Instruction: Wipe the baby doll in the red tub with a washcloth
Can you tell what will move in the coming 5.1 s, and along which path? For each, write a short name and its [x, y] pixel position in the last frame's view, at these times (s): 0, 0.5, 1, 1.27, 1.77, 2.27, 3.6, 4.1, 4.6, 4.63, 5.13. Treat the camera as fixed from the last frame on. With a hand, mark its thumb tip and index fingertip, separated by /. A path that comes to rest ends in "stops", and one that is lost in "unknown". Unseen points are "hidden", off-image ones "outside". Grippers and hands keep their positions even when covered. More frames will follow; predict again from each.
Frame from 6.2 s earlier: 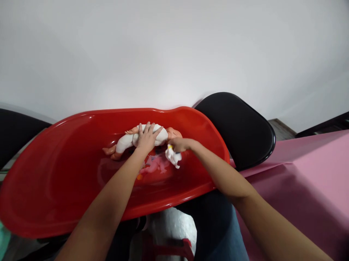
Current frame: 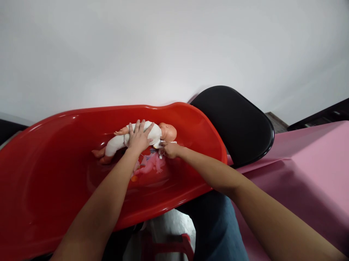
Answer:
white patterned washcloth: hidden hidden [179, 132] [175, 128] [170, 127] [164, 130] hidden [166, 148] [160, 136] [161, 135] [154, 132]

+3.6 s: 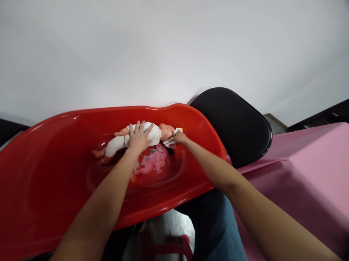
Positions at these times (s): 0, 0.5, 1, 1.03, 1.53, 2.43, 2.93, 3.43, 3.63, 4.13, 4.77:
baby doll with white body: [141, 135] [140, 135] [140, 134] [140, 134] [140, 135] [141, 136] [141, 138] [141, 140] stops
white patterned washcloth: hidden [165, 149] [160, 137] [160, 136] [154, 132] [155, 138] [156, 137] [158, 139] [157, 139] [150, 137] [158, 139]
left hand: [151, 138]/[152, 124] [151, 138]/[152, 124] [152, 139]/[153, 125] [151, 139]/[153, 126] [153, 138]/[149, 120] [157, 140]/[157, 126] [155, 137]/[158, 127] [158, 141]/[162, 127] [157, 139]/[161, 127] [146, 139]/[151, 128] [155, 140]/[160, 130]

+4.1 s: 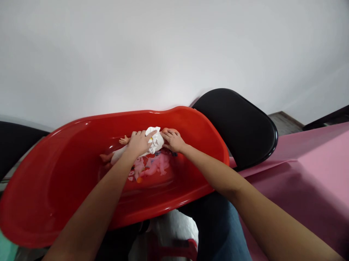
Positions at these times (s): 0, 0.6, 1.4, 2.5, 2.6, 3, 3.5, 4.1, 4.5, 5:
white patterned washcloth: [154, 140] [161, 141] [156, 140] [154, 140] [154, 140] [148, 146] [151, 142] [144, 143] [144, 142] [160, 146]
left hand: [150, 142]/[155, 131] [159, 142]/[163, 132] [150, 142]/[156, 130] [154, 152]/[159, 138] [150, 149]/[158, 139] [138, 147]/[144, 142] [150, 147]/[153, 138] [139, 146]/[143, 141] [140, 144]/[144, 139] [156, 154]/[162, 149]

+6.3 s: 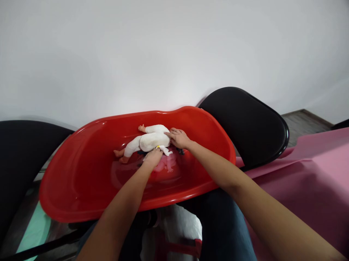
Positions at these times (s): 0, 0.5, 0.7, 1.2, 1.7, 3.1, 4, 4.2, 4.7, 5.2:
white patterned washcloth: [164, 149] [165, 152] [165, 153] [161, 152] [150, 143] hidden hidden hidden [148, 145] [133, 146]

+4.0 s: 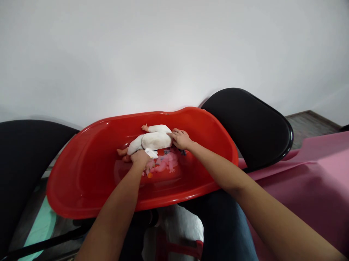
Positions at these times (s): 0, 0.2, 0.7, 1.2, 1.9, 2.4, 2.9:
white patterned washcloth: hidden hidden [150, 145] [135, 146] [142, 151] [142, 151] [132, 145]

